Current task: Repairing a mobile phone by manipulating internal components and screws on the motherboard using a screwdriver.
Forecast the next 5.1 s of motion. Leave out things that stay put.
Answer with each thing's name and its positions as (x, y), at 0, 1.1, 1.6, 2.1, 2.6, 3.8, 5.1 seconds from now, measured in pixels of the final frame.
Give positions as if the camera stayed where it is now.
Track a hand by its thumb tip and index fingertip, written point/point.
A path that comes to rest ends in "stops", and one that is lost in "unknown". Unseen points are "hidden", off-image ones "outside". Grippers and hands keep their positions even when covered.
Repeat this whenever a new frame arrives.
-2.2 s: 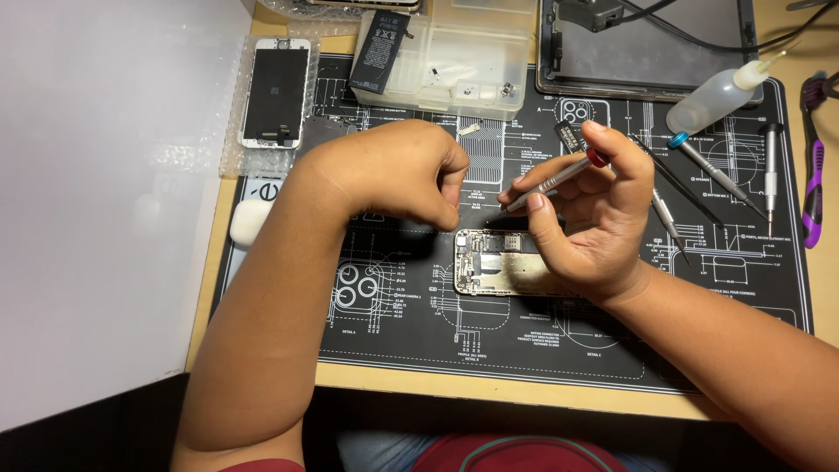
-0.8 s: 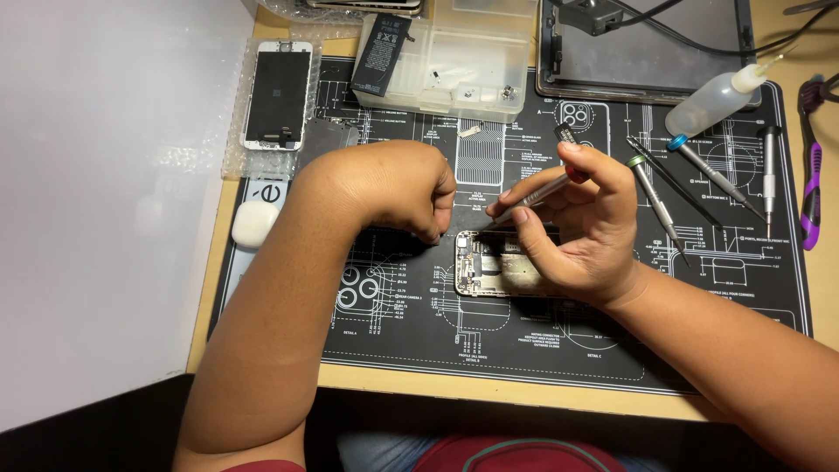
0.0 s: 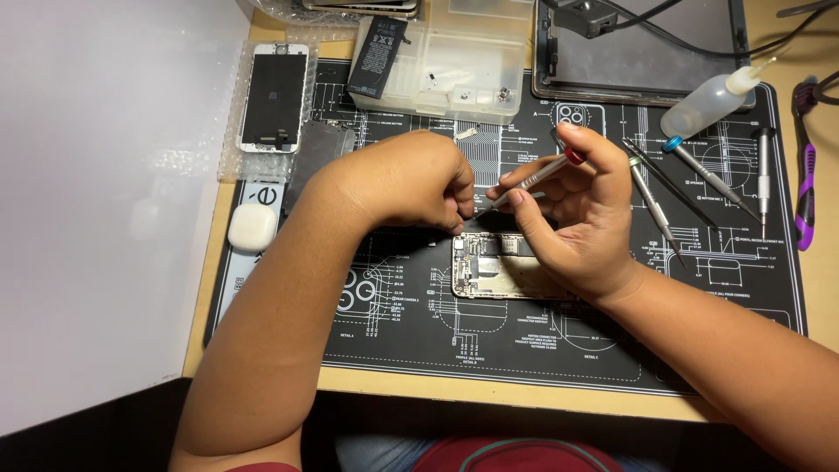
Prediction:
silver screwdriver with red cap: (527, 184) (553, 176) (549, 177) (551, 177) (546, 178) stops
left hand: (457, 229)/(462, 220) (472, 79)/(453, 89) (473, 86)/(466, 86) (488, 91)/(479, 90) (489, 91)/(477, 91) (487, 80)/(479, 84) (491, 94)/(487, 98)
right hand: (513, 200)/(559, 136) (534, 189)/(596, 134) (535, 190)/(595, 133) (535, 189)/(596, 133) (531, 191)/(589, 133) (531, 197)/(588, 135) (528, 192)/(582, 135)

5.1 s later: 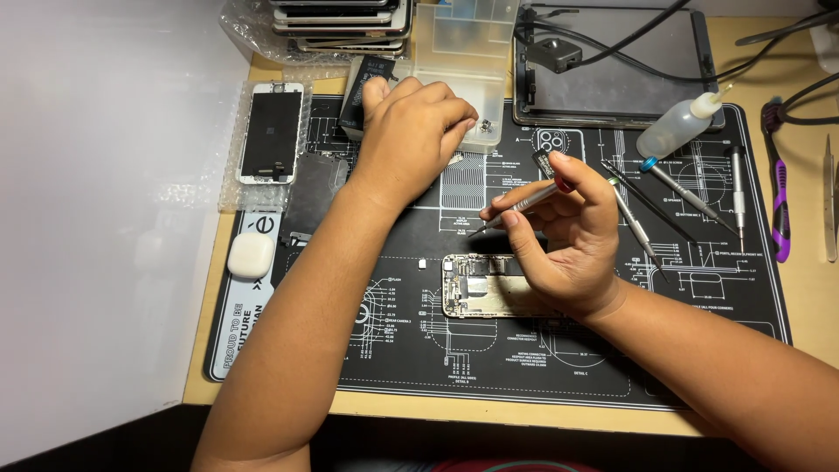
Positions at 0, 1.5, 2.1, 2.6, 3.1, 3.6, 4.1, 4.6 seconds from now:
left hand: (474, 122)/(470, 126) (417, 268)/(412, 261) (421, 242)/(404, 248) (457, 121)/(450, 117) (469, 122)/(463, 120) (448, 130)/(456, 130) (472, 125)/(462, 123) (455, 110)/(453, 108)

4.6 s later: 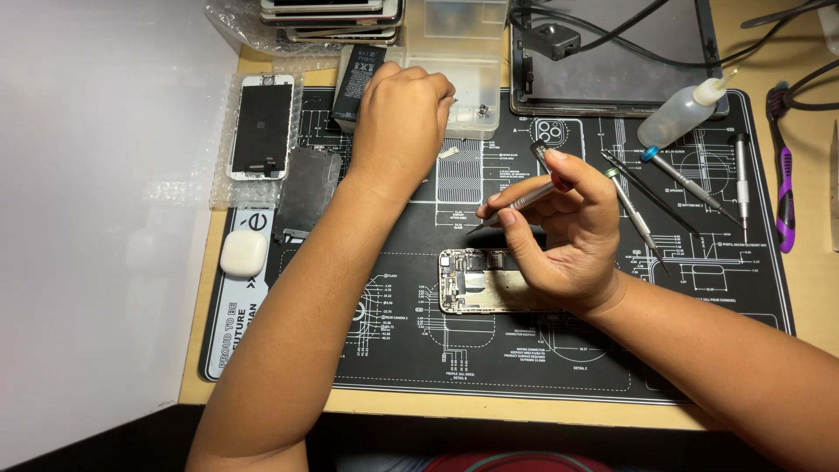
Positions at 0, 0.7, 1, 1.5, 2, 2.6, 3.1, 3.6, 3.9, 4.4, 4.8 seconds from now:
silver screwdriver with red cap: (522, 203) (512, 213) (501, 245) (462, 271) (463, 262) (460, 260) (459, 261) (459, 259) (458, 259) (461, 258) (484, 248)
left hand: (449, 101)/(447, 99) (426, 245)/(426, 255) (432, 252)/(427, 251) (432, 256)/(422, 253) (428, 259)/(423, 250) (427, 259)/(423, 251) (426, 255)/(420, 254) (430, 258)/(422, 252) (432, 260)/(424, 253) (436, 263)/(420, 252) (439, 258)/(422, 253)
right hand: (506, 214)/(547, 160) (501, 223)/(535, 169) (509, 251)/(489, 216) (467, 279)/(466, 266) (468, 274)/(467, 261) (467, 272)/(464, 260) (469, 272)/(467, 258) (469, 274)/(466, 259) (469, 274)/(467, 258) (471, 272)/(468, 259) (482, 257)/(476, 242)

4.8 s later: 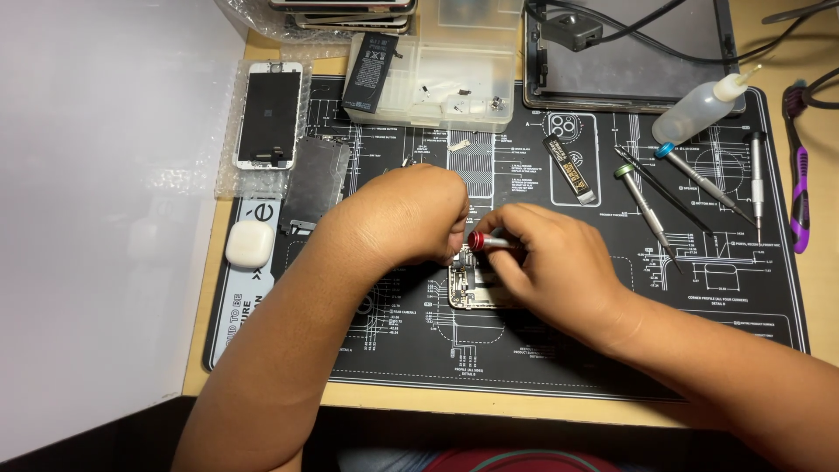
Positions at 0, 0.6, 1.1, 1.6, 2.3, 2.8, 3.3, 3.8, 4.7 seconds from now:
left hand: (450, 252)/(433, 246) (446, 255)/(433, 247) (449, 251)/(432, 248) (444, 258)/(432, 250) (444, 261)/(450, 253) (448, 264)/(456, 253) (449, 264)/(456, 255) (446, 266)/(453, 256) (445, 269)/(438, 251)

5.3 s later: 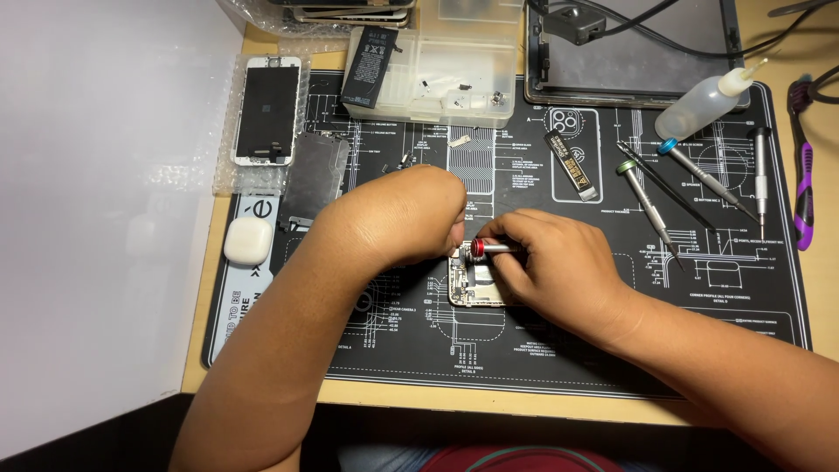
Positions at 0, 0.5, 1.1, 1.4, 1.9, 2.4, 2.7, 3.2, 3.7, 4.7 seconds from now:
small black and silver camera module: hidden hidden hidden hidden hidden hidden (455, 250) (450, 206) (462, 89) (443, 76)
left hand: (444, 250)/(438, 245) (449, 250)/(447, 230) (458, 235)/(469, 237) (451, 240)/(454, 237) (447, 268)/(443, 250) (451, 260)/(442, 247) (454, 249)/(432, 244) (445, 197)/(426, 207) (448, 87)/(448, 100) (433, 242)/(422, 229)
right hand: (490, 244)/(493, 242) (493, 245)/(492, 240) (498, 251)/(511, 254) (498, 248)/(499, 243) (493, 245)/(492, 241) stops

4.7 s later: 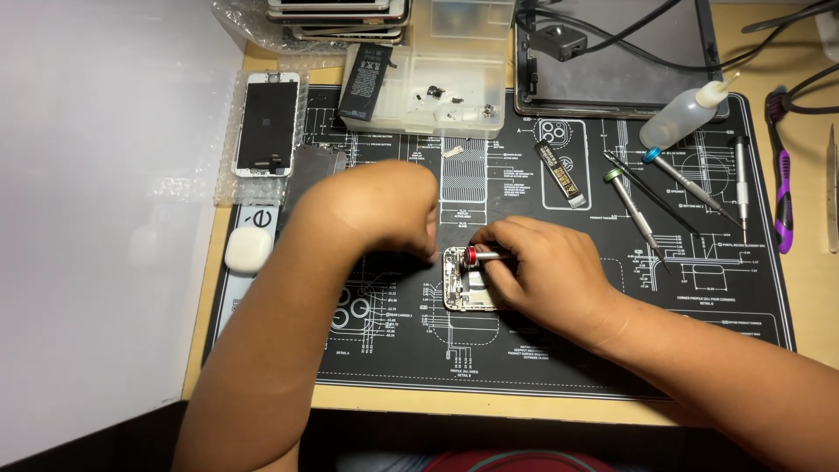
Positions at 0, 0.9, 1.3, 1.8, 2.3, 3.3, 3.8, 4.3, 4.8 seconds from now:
left hand: (427, 251)/(416, 238) (446, 269)/(441, 259) (446, 262)/(440, 259) (449, 276)/(429, 263) (456, 144)/(457, 136) (456, 108)/(473, 103) stops

